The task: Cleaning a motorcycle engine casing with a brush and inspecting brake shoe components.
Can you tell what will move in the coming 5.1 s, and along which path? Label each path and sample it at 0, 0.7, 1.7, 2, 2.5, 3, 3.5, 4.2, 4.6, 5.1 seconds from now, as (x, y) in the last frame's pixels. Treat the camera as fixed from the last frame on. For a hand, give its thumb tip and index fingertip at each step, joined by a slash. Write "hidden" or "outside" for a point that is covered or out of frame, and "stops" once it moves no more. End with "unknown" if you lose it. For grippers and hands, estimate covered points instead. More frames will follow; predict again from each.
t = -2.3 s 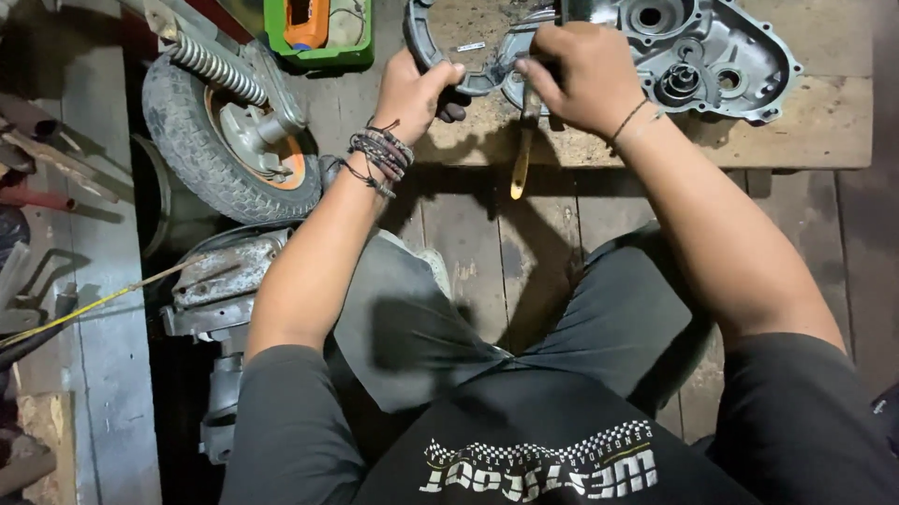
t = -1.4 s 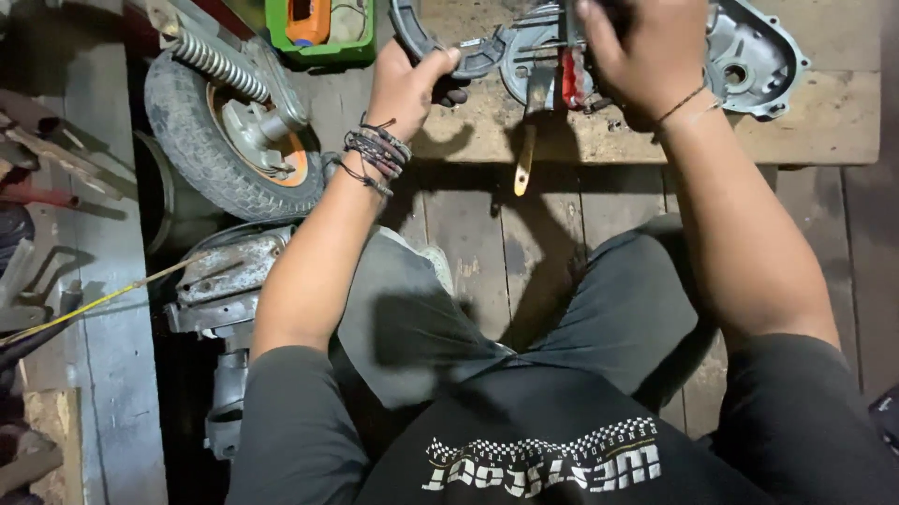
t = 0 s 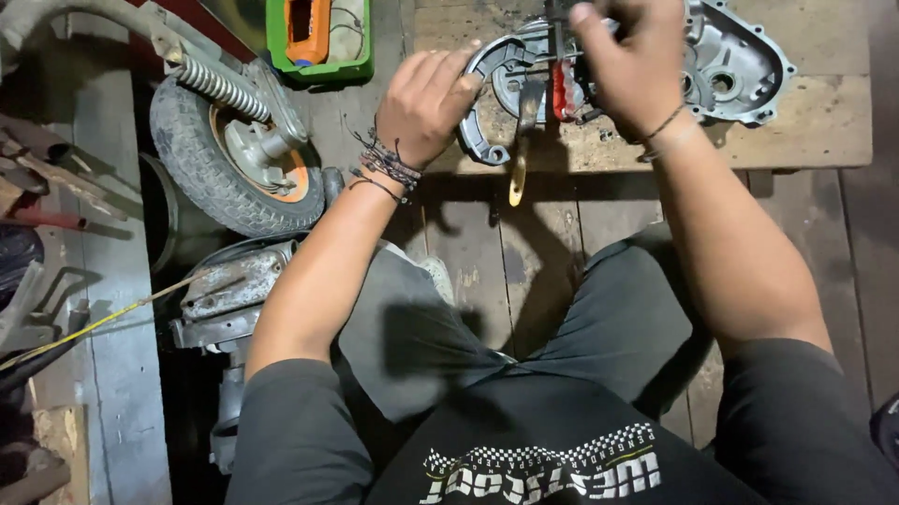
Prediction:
small dark scraping tool: hidden hidden (535, 61) (532, 57) (539, 53) (545, 48) (551, 44) (592, 33) (542, 58) (561, 36)
right hand: (574, 13)/(579, 26) (580, 24)/(575, 32) (549, 46)/(559, 70) (548, 45)/(557, 59) (563, 33)/(574, 55) (553, 43)/(563, 65) (575, 29)/(575, 30) (567, 32)/(575, 47) (564, 35)/(577, 58) (548, 36)/(559, 52)

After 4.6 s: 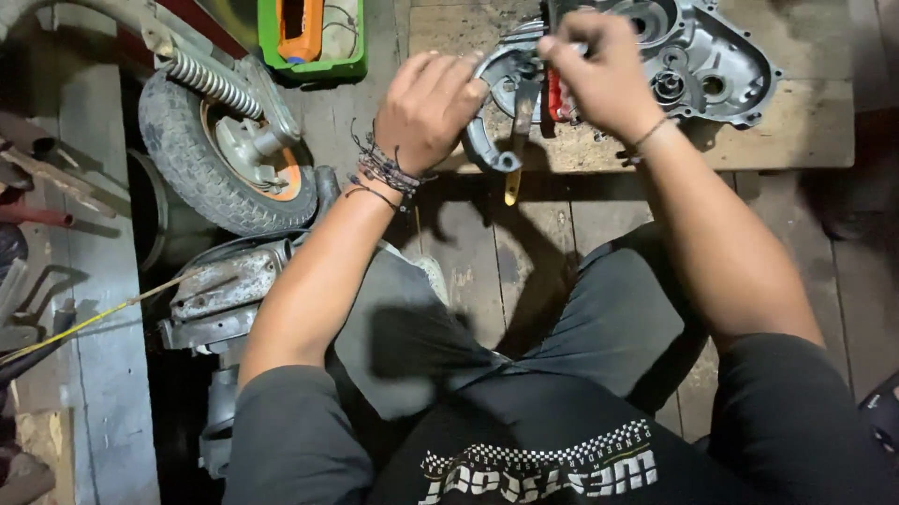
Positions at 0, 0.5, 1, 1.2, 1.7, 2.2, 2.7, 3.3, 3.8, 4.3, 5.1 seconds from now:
curved grey metal brake shoe: (473, 107) (462, 97) (461, 86) (466, 87) (470, 79) (472, 87) (498, 71) (471, 53) (489, 63) (496, 32) (500, 46)
small dark scraping tool: (534, 60) (552, 39) hidden hidden hidden hidden hidden hidden (538, 32) (538, 20) (527, 18)
left hand: (478, 82)/(477, 77) (465, 80)/(473, 66) (458, 69)/(469, 56) (462, 79)/(470, 58) (463, 66)/(473, 51) (467, 74)/(479, 56) (485, 63)/(505, 38) (462, 64)/(471, 14) (482, 81)/(452, 39) (492, 64)/(473, 31) (494, 76)/(488, 33)
right hand: (555, 38)/(568, 61) (540, 39)/(551, 55) (523, 36)/(535, 35) (548, 19)/(554, 31) (532, 45)/(541, 61) (550, 27)/(551, 41) (542, 9)/(545, 36) (552, 24)/(552, 47) (536, 40)/(544, 28) (545, 34)/(545, 20) (534, 22)/(540, 19)

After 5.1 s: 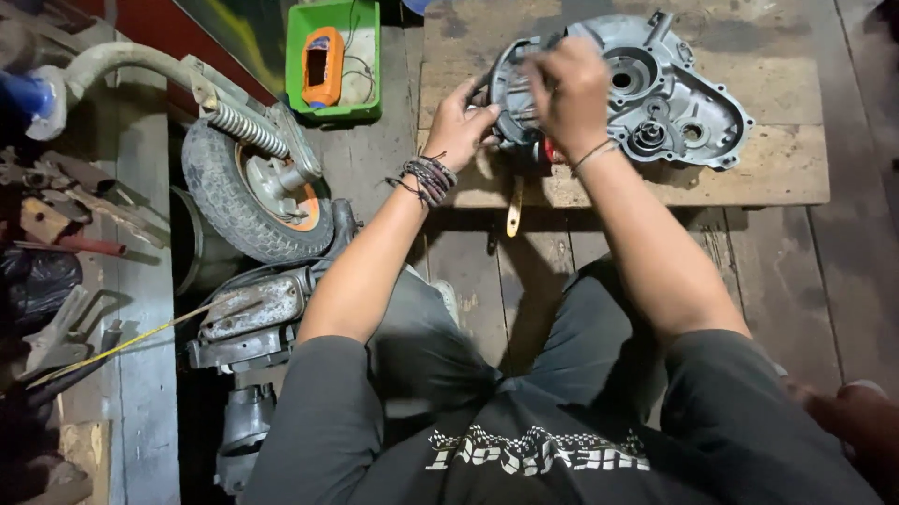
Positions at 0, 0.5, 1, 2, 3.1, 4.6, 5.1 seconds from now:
curved grey metal brake shoe: (499, 87) (481, 75) (471, 67) (472, 79) (480, 82) (475, 66) (496, 68)
small dark scraping tool: (520, 63) (492, 92) (493, 83) (488, 96) (527, 48) (540, 31) (511, 68)
left hand: (494, 111)/(489, 77) (477, 101)/(472, 69) (466, 87)/(455, 56) (471, 98)/(464, 69) (473, 97)/(473, 78) (463, 85)/(460, 65) (489, 95)/(486, 65)
right hand: (526, 66)/(531, 64) (502, 103)/(501, 99) (504, 92)/(500, 82) (511, 106)/(500, 93) (531, 61)/(524, 54) (557, 47)/(552, 31) (521, 77)/(515, 59)

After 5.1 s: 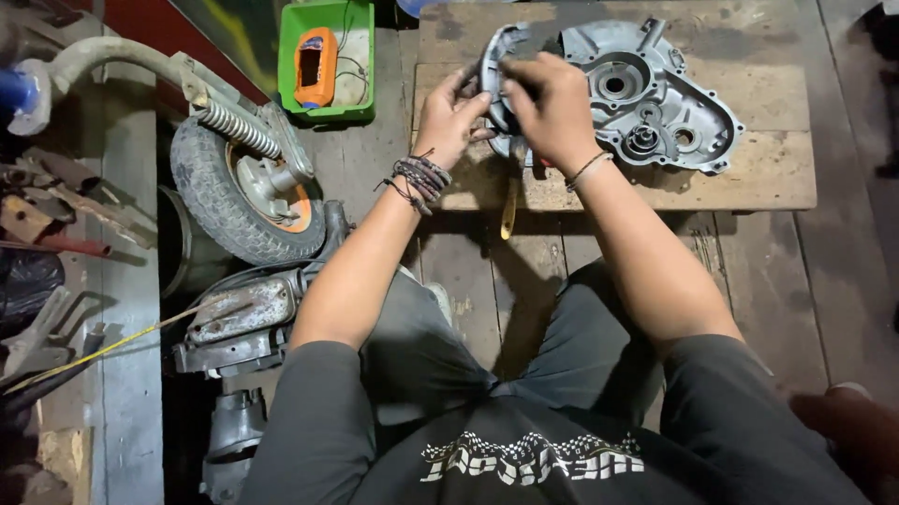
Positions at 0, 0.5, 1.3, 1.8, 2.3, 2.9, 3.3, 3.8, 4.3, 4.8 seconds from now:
curved grey metal brake shoe: (490, 73) (483, 82) (479, 73) (481, 73) (452, 61) (420, 64) (468, 99) (478, 104) stops
small dark scraping tool: (506, 73) (537, 47) (502, 78) (509, 62) (478, 102) (509, 74) (528, 46) (539, 56) (553, 51) (522, 65)
left hand: (483, 100)/(480, 70) (478, 101)/(474, 72) (478, 102)/(471, 58) (476, 101)/(473, 67) (446, 90)/(433, 57) (417, 76)/(411, 41) (458, 110)/(461, 85) (469, 113)/(472, 90) (472, 113)/(475, 91) (472, 112)/(468, 83)
right hand: (516, 83)/(510, 65) (546, 58)/(540, 43) (517, 87)/(512, 71) (513, 79)/(509, 52) (498, 116)/(482, 99) (526, 85)/(519, 78) (547, 66)/(536, 52) (549, 68)/(533, 56) (561, 65)/(555, 52) (537, 77)/(529, 61)

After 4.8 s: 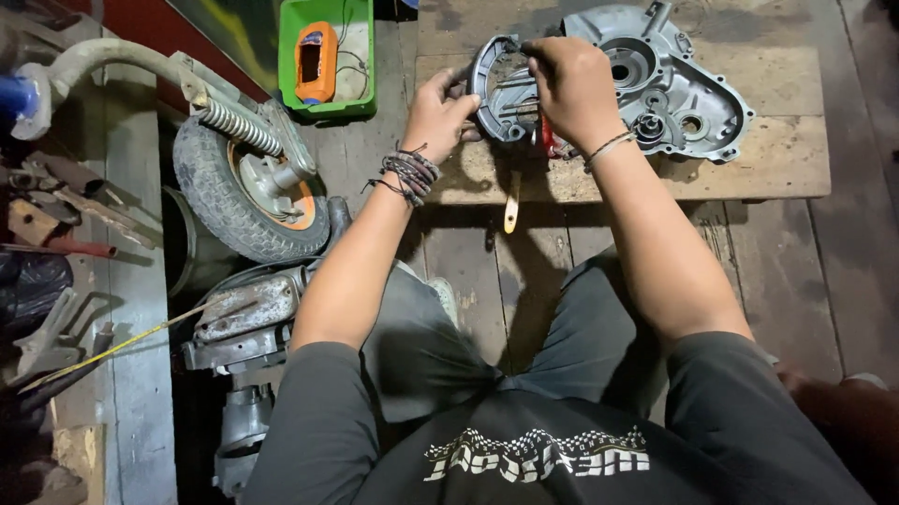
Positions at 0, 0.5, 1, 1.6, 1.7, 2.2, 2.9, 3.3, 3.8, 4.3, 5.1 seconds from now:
curved grey metal brake shoe: (478, 87) (473, 79) (481, 82) (487, 81) (490, 85) (477, 75) (478, 82) (473, 69) (479, 81) (469, 71) (481, 78)
small dark scraping tool: (521, 50) (534, 35) (517, 51) (529, 35) (522, 40) (527, 32) (510, 48) (526, 33) (517, 40) (542, 29) (507, 54)
right hand: (537, 63)/(528, 46) (545, 46)/(536, 38) (524, 64)/(520, 43) (544, 47)/(538, 37) (533, 55)/(528, 40) (542, 45)/(533, 32) (521, 57)/(512, 43) (543, 40)/(532, 31) (531, 50)/(521, 42) (564, 28)/(555, 26) (523, 59)/(521, 52)

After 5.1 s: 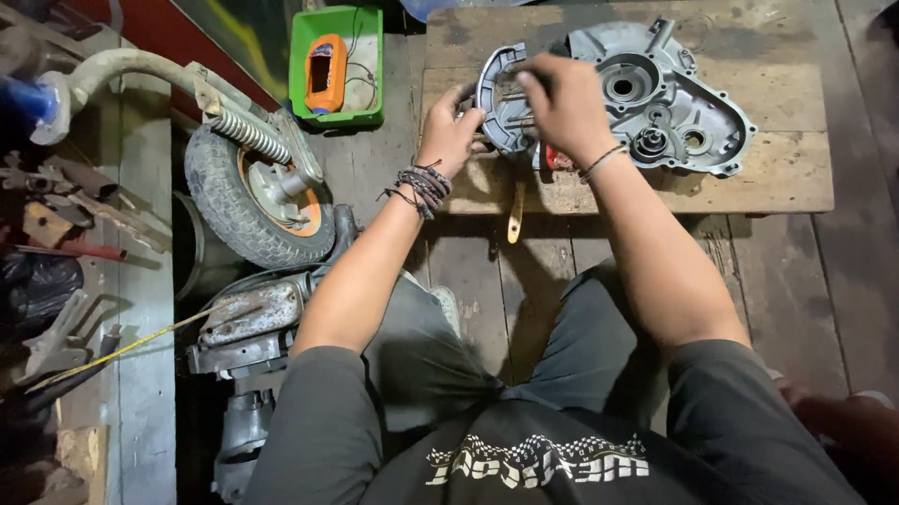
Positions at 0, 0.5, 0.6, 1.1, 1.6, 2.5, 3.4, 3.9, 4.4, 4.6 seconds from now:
curved grey metal brake shoe: (486, 95) (491, 96) (496, 86) (487, 82) (497, 98) (482, 111) (465, 119) (463, 114) (472, 111) (461, 107)
small dark scraping tool: (511, 73) (527, 54) (510, 68) (532, 47) (517, 67) (529, 82) (522, 88) (518, 91) (509, 99) (525, 51)
left hand: (481, 113)/(481, 87) (485, 111)/(484, 84) (485, 106)/(484, 80) (476, 95)/(472, 78) (488, 109)/(489, 82) (473, 108)/(482, 91) (452, 103)/(451, 127) (450, 100)/(452, 120) (465, 109)/(468, 115) (450, 101)/(457, 105)
right hand: (527, 79)/(525, 71) (533, 70)/(527, 58) (518, 83)/(515, 66) (550, 55)/(546, 51) (537, 62)/(536, 57) (544, 86)/(542, 81) (550, 51)/(542, 43) (537, 91)/(534, 83) (522, 94)/(523, 94) (537, 57)/(534, 57)

